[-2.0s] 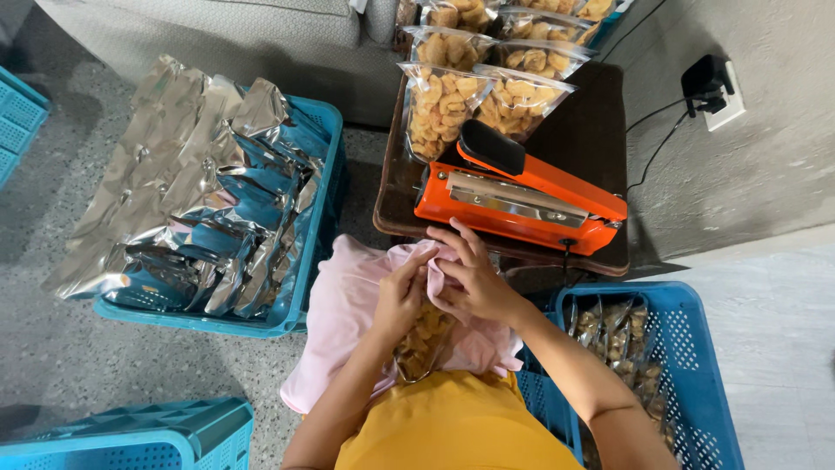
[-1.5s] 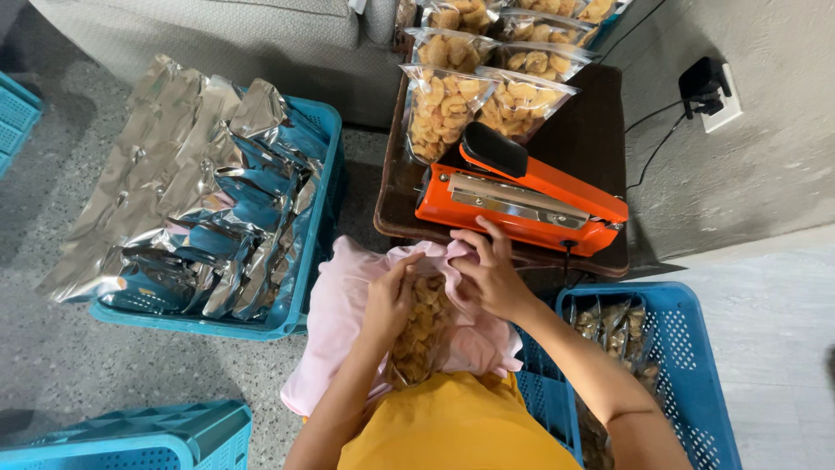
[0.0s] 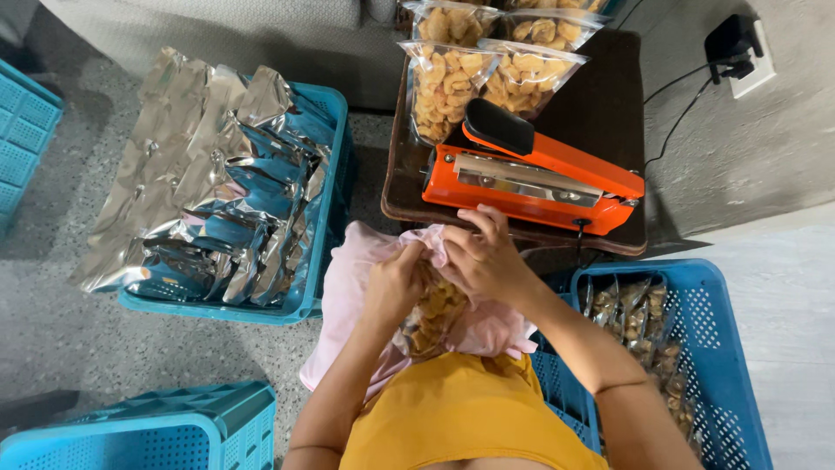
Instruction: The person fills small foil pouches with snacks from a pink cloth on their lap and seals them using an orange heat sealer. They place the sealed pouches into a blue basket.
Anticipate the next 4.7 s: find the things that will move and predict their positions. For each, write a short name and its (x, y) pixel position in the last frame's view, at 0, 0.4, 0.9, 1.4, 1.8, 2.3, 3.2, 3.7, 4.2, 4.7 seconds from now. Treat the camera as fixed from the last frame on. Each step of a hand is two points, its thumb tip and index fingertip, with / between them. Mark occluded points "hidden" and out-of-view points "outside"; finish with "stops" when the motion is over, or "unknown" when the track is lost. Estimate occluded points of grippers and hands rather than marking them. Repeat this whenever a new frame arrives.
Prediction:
pink cloth: (463, 298) (474, 296) (452, 289) (443, 285) (451, 278) (429, 284) (414, 281) (438, 283) (406, 303) (406, 303)
clear-front foil snack pouch: (431, 307) (429, 275) (446, 223) (430, 244) (410, 225) (377, 226) (393, 228) (415, 234) (564, 230) outside
left hand: (413, 264)/(421, 248) (381, 220)/(386, 217) (446, 245)/(412, 204) (429, 274)/(405, 228) (412, 280)/(386, 219) (384, 264)/(389, 241) (358, 255)/(377, 220) (407, 270)/(378, 215) (514, 199)/(520, 204) outside
right hand: (438, 264)/(450, 245) (476, 251)/(467, 248) (447, 259)/(445, 232) (433, 257)/(432, 209) (428, 295)/(445, 226) (415, 299)/(448, 228) (415, 301)/(412, 247) (412, 285)/(443, 227) (552, 279)/(559, 216) (652, 8)/outside

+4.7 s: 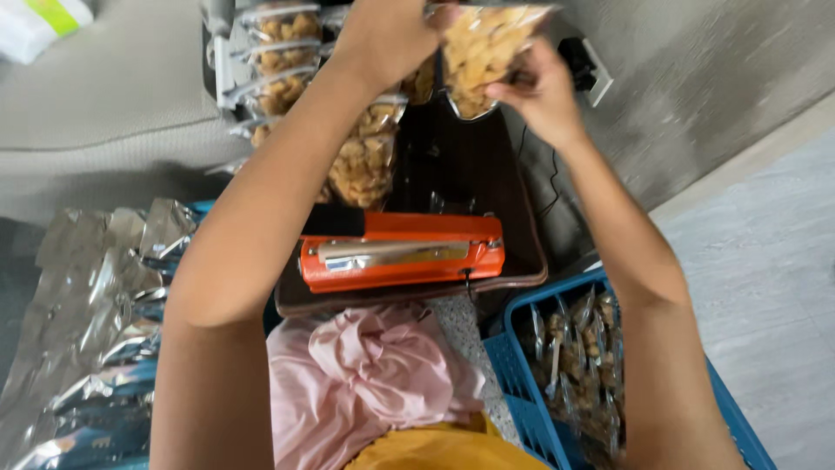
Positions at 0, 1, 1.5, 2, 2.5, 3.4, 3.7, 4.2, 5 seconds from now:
pink cloth: (372, 379) (372, 379) (367, 357) (368, 388) (340, 367) (364, 379) (364, 377) (370, 380) (428, 354)
clear-front foil snack pouch: (483, 52) (315, 208) stops
clear-front foil snack pouch: hidden hidden hidden hidden hidden (125, 336) (135, 321) (217, 401) (346, 409)
left hand: (459, 11)/(448, 2) (234, 121)/(233, 125) (394, 419)/(393, 398) (304, 401)/(299, 396) (330, 418)/(292, 391) (95, 318)/(57, 339) (114, 317)/(123, 327) (264, 399)/(258, 394) (320, 354)/(324, 357)
right hand: (485, 89)/(502, 46) (505, 207)/(504, 204) (411, 385)/(405, 374) (388, 373)/(388, 350) (362, 401)/(343, 355) (365, 362)/(356, 345) (343, 375)/(335, 356) (284, 423)/(269, 404) (396, 315)/(385, 320)

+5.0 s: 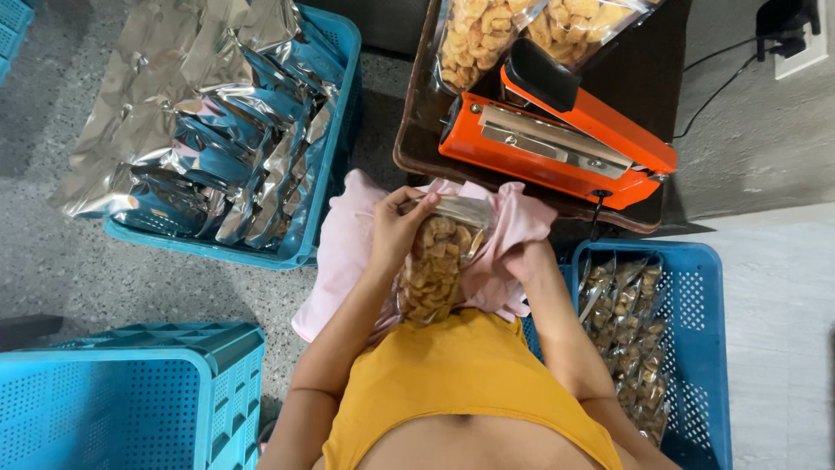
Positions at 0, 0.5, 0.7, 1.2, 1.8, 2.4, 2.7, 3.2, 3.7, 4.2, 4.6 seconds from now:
pink cloth: (489, 248) (467, 230) (464, 226) (475, 239) (480, 251) (463, 223) (453, 216) (468, 231) (478, 248) (483, 246) (475, 225)
left hand: (436, 198)/(433, 203) (445, 214)/(440, 207) (446, 221)/(437, 208) (444, 228)/(435, 220) (440, 214)/(434, 211) (441, 232)/(438, 210) (433, 220)/(438, 204) (439, 218)/(448, 204) (437, 222)/(448, 208) (435, 219)/(450, 202) (429, 218)/(437, 200)
right hand: (514, 187)/(500, 189) (456, 269)/(466, 223) (443, 264)/(446, 207) (471, 239)/(473, 193) (498, 219)/(498, 208) (459, 240)/(460, 206) (454, 229)/(449, 213) (469, 228)/(468, 215) (479, 233)/(480, 216) (479, 229)/(482, 210) (470, 217)/(470, 196)

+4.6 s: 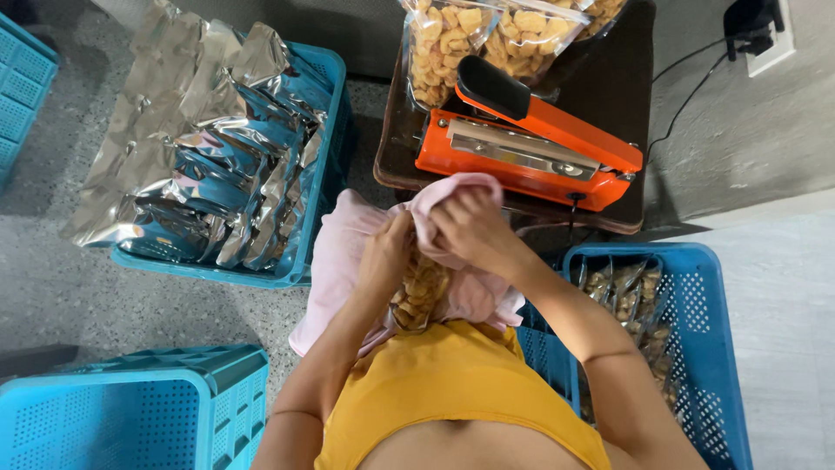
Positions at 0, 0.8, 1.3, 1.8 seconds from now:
pink cloth: (441, 235) (439, 265) (447, 261) (437, 249)
clear-front foil snack pouch: (421, 277) (393, 268) (408, 232) (414, 218)
left hand: (403, 233)/(409, 215) (377, 213)/(386, 201) (362, 156)/(364, 151) (401, 225)/(382, 190)
right hand: (441, 230)/(439, 209) (418, 222)/(426, 209) (430, 235)/(417, 229) (415, 240)/(416, 203)

